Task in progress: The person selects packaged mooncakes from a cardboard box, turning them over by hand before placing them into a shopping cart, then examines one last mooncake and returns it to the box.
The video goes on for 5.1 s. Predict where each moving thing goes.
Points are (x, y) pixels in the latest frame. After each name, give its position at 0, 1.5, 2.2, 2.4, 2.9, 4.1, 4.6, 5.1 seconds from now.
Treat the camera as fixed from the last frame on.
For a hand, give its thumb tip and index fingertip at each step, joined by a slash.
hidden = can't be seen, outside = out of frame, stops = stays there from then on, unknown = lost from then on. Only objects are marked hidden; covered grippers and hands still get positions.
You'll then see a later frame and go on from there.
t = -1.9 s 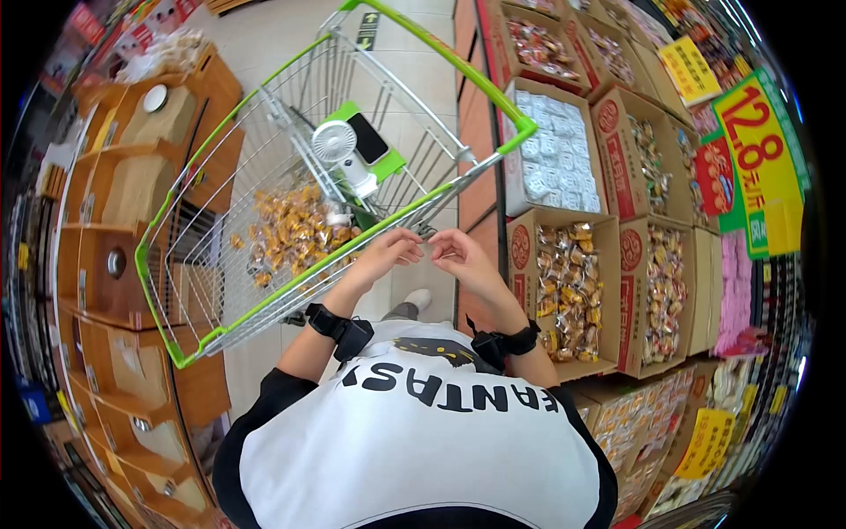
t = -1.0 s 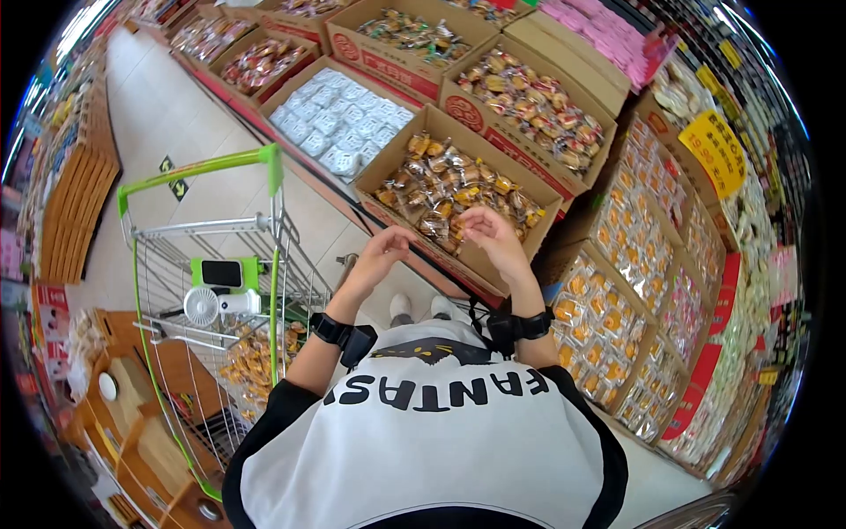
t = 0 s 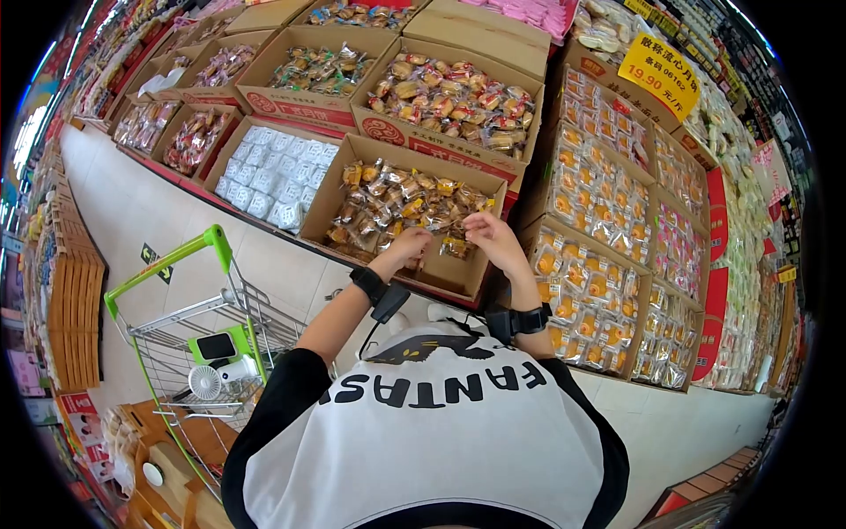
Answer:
yellow-wrapped mooncake: hidden (447, 219) (435, 224) (433, 229) (440, 223) (502, 203) (501, 204) (494, 207)
left hand: (431, 235)/(433, 234) (422, 232)/(438, 223) (403, 227)/(407, 201) (412, 233)/(413, 211) (427, 233)/(427, 229) (461, 246)/(461, 242) (458, 245)/(460, 241) (449, 249)/(451, 248)
right hand: (469, 232)/(467, 219) (459, 240)/(465, 205) (442, 225)/(437, 219) (444, 225)/(431, 230) (453, 221)/(458, 206) (517, 206)/(523, 199) (515, 207)/(521, 199) (514, 206)/(510, 199)

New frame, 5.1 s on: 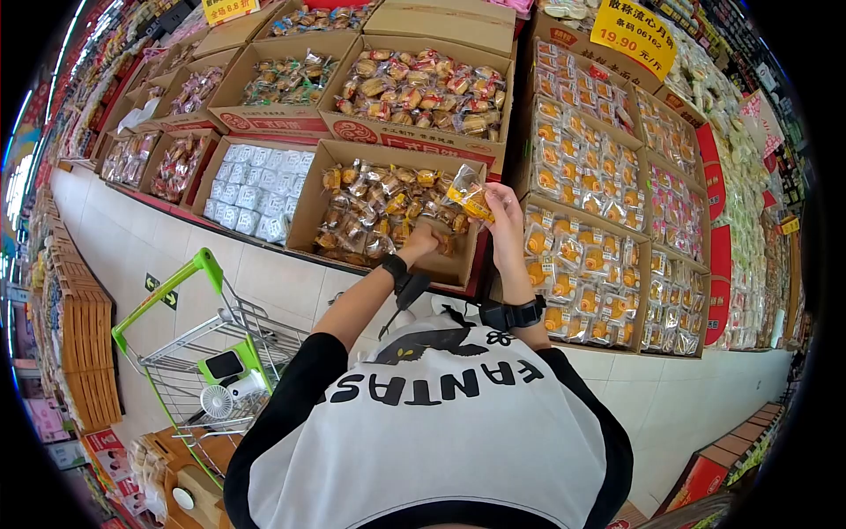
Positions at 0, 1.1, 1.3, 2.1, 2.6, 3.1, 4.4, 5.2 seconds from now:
yellow-wrapped mooncake: (469, 193) (445, 214) (447, 213) (432, 205) (431, 209) (417, 228) (262, 361) (273, 455)
yellow-wrapped mooncake: (443, 242) (410, 196) (417, 205) (410, 210) (414, 217) (409, 242) (269, 369) (281, 461)
left hand: (438, 240)/(440, 239) (401, 223)/(386, 199) (410, 229)/(395, 213) (413, 232)/(397, 220) (426, 246)/(408, 226) (392, 250)/(378, 213) (276, 378)/(256, 364) (279, 471)/(274, 468)
right hand: (490, 190)/(486, 183) (458, 202)/(450, 190) (456, 200)/(446, 188) (445, 208)/(435, 185) (421, 237)/(432, 186) (416, 254)/(418, 203) (280, 371)/(255, 350) (275, 459)/(256, 444)

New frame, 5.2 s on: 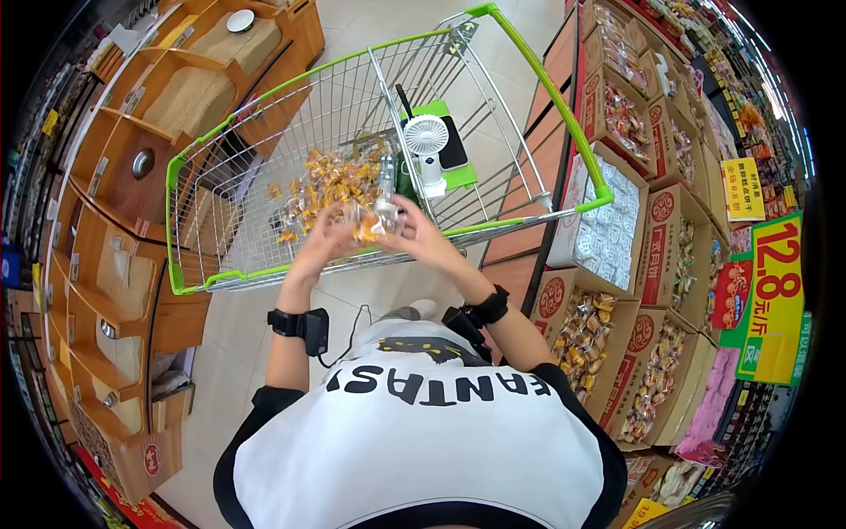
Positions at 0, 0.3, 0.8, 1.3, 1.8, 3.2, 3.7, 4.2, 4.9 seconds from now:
yellow-wrapped mooncake: hidden hidden hidden hidden hidden hidden (559, 396) (601, 440) (587, 438)
left hand: (350, 224)/(341, 204) (320, 187)/(315, 173) (458, 231)/(463, 224) (529, 273)/(532, 277) (568, 323)/(567, 329) (566, 389)/(565, 390) (567, 396)/(567, 398) (599, 432)/(605, 440) (600, 416)/(599, 418)
right hand: (384, 236)/(390, 198) (406, 244)/(394, 218) (479, 262)/(471, 247) (550, 297)/(547, 282) (588, 352)/(589, 340) (584, 449)/(587, 440) (579, 453)/(581, 445) (578, 443)/(590, 439) (579, 443)/(594, 433)

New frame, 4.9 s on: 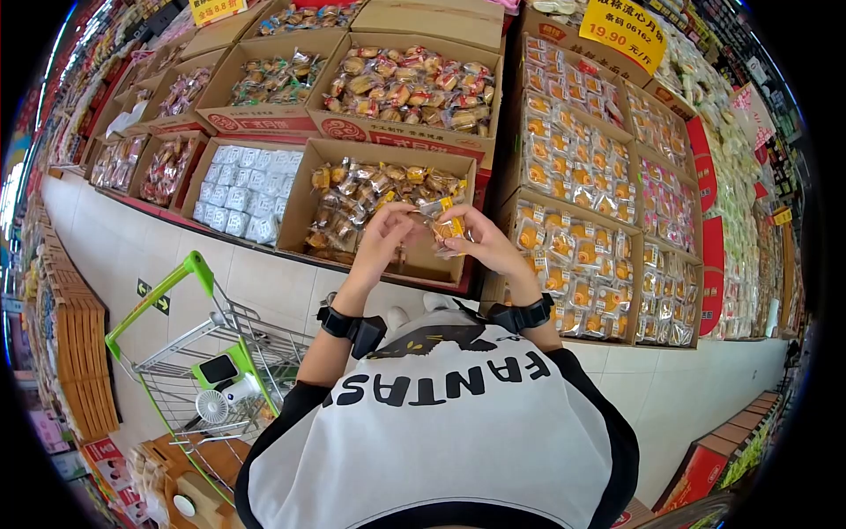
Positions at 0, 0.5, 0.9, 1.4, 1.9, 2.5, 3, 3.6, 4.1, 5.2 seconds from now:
yellow-wrapped mooncake: (447, 227) (440, 236) (437, 236) (433, 239) (458, 212) (486, 195) (483, 195) (487, 197) (486, 195) (464, 207)
yellow-wrapped mooncake: hidden hidden hidden hidden hidden (439, 230) (442, 245) (432, 256) (415, 193) (437, 207)
left hand: (410, 219)/(418, 211) (416, 225)/(417, 227) (412, 224)/(412, 226) (418, 226)/(420, 226) (419, 203)/(424, 195) (434, 222)/(436, 222) (437, 246)/(447, 239) (440, 244)/(432, 250) (400, 197)/(405, 175) (437, 227)/(426, 181)
right hand: (448, 246)/(441, 213) (438, 266)/(436, 193) (439, 266)/(436, 191) (433, 260)/(430, 210) (470, 209)/(475, 200) (502, 196)/(507, 188) (498, 198)/(503, 187) (500, 199)/(505, 188) (494, 200)/(491, 188) (475, 205)/(475, 198)

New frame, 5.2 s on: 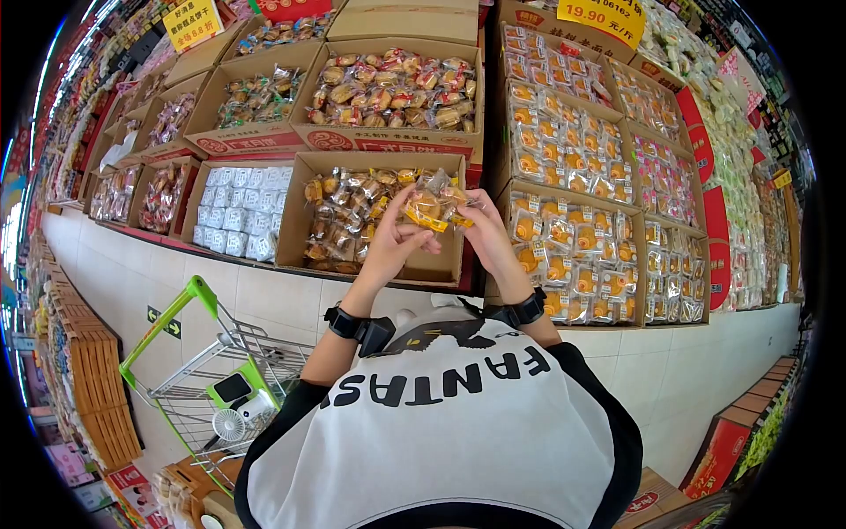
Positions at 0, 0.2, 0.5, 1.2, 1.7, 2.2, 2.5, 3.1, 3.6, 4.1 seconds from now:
yellow-wrapped mooncake: (453, 206) (450, 203) (450, 206) (430, 218) (401, 235) (309, 291) (275, 346) (287, 449) hidden hidden
yellow-wrapped mooncake: (426, 209) (428, 209) (434, 212) (423, 236) (400, 252) (315, 304) (282, 355) (297, 451) hidden hidden
left hand: (427, 229)/(412, 184) (431, 232)/(414, 183) (437, 238)/(422, 185) (410, 252)/(395, 186) (394, 266)/(381, 224) (318, 315)/(286, 285) (286, 366)/(254, 348) (294, 461)/(277, 457) (280, 509)/(279, 513) (274, 450)/(272, 443)
right hand: (464, 203)/(464, 195) (468, 198)/(457, 185) (449, 217)/(447, 186) (431, 249)/(435, 200) (408, 268)/(404, 220) (323, 315)/(305, 277) (291, 358)/(266, 333) (293, 443)/(272, 436) (275, 482)/(246, 476) (290, 433)/(286, 433)

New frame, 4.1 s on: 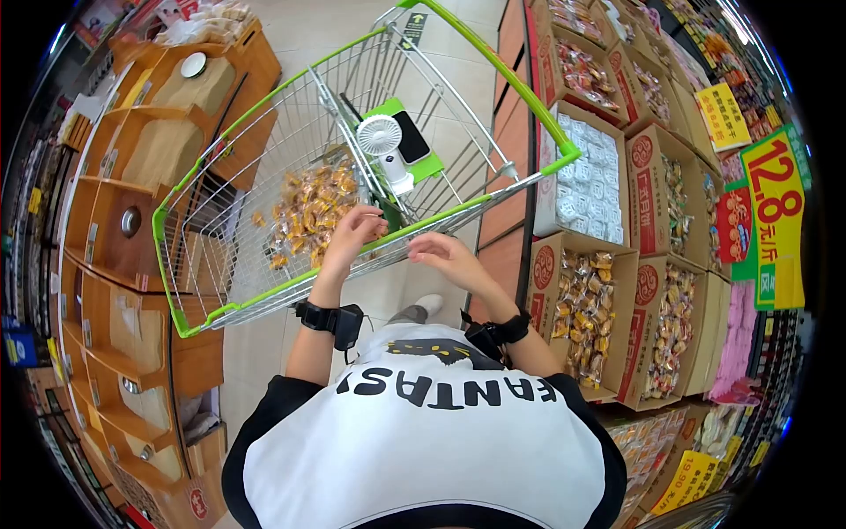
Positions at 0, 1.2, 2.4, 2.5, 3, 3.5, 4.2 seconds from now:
yellow-wrapped mooncake: hidden hidden hidden hidden (548, 322) (555, 320) (588, 352)
left hand: (374, 215)/(380, 210) (556, 295)/(574, 297) (566, 326)/(563, 320) (561, 321)/(556, 316) (558, 329)/(558, 318) (567, 323)/(562, 318) (594, 350)/(602, 346)
right hand: (417, 253)/(411, 243) (589, 332)/(595, 323) (610, 369)/(612, 362) (610, 367)/(611, 360) (608, 366)/(609, 359) (606, 367)/(608, 361) (601, 358)/(596, 351)

